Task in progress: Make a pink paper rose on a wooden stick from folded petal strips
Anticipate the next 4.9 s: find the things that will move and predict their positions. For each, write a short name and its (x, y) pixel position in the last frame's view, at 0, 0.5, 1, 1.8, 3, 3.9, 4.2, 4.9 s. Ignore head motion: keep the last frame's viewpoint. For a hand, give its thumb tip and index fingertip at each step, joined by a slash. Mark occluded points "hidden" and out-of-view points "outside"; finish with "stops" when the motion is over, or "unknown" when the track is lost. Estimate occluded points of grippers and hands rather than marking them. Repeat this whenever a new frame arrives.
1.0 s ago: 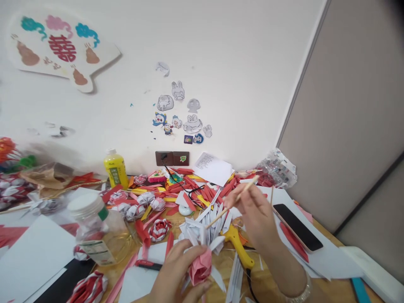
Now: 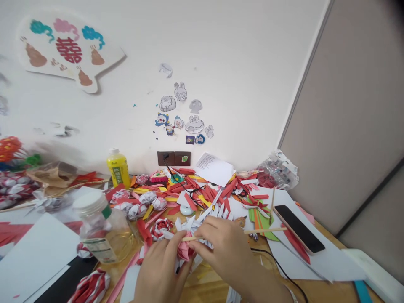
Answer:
wooden stick: (234, 234) (236, 242) (238, 243) (238, 246) (227, 241) stops
left hand: (186, 252)/(185, 234) (187, 250)/(184, 231) (186, 252)/(179, 228) (187, 251)/(181, 230) (185, 251)/(182, 232) (182, 254)/(185, 239) (182, 254)/(185, 237) (180, 256)/(187, 244)
right hand: (190, 241)/(198, 243) (196, 235)/(201, 247) (197, 240)/(196, 243) (196, 243)/(192, 241) (193, 242)/(192, 244) (197, 236)/(195, 244) (195, 242)/(195, 247) (193, 245)/(197, 247)

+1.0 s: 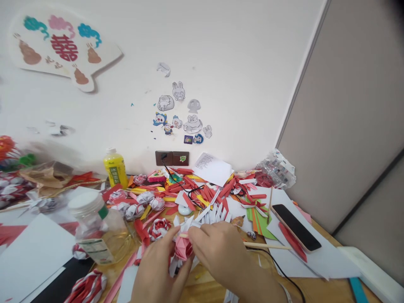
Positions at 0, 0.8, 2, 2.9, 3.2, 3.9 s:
pink paper rose: (183, 247) (183, 247) (182, 247) (185, 251) (183, 252) (186, 256)
wooden stick: (236, 242) (236, 245) (225, 240) stops
left hand: (185, 252)/(177, 228) (185, 251)/(180, 230) (183, 251)/(180, 232) (180, 254)/(183, 239) (180, 254)/(183, 236) (178, 256)/(185, 243)

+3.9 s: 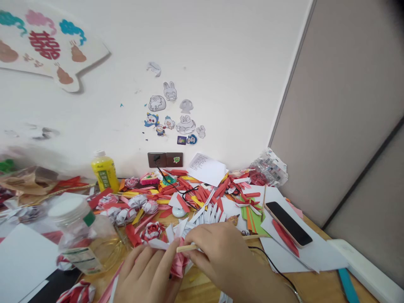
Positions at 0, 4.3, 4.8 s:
pink paper rose: (179, 260) (208, 297) (213, 293)
wooden stick: (220, 242) (261, 206) (284, 223)
left hand: (171, 260)/(177, 247) outside/(210, 269) unknown
right hand: (182, 248)/(187, 250) (244, 197)/(250, 211) (244, 220)/(248, 219)

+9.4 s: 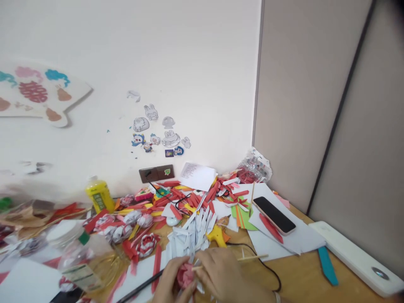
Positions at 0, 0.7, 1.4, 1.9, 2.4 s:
wooden stick: (230, 262) (227, 263) (225, 267) (224, 267) (221, 267)
right hand: (198, 270)/(197, 262) (200, 266)/(197, 269) (198, 279)/(188, 273) (195, 279)/(188, 283) (195, 280)/(196, 283)

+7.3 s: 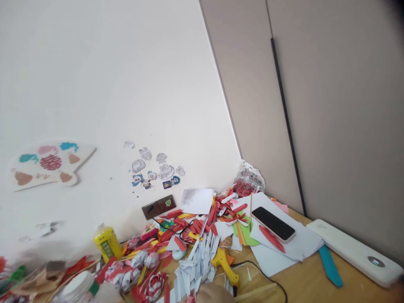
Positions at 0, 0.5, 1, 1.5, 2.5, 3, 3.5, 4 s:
pink paper rose: hidden hidden outside outside (196, 295) (196, 300) stops
wooden stick: hidden (237, 290) (231, 295) (231, 294) (232, 291) (228, 292) (231, 294) (232, 293)

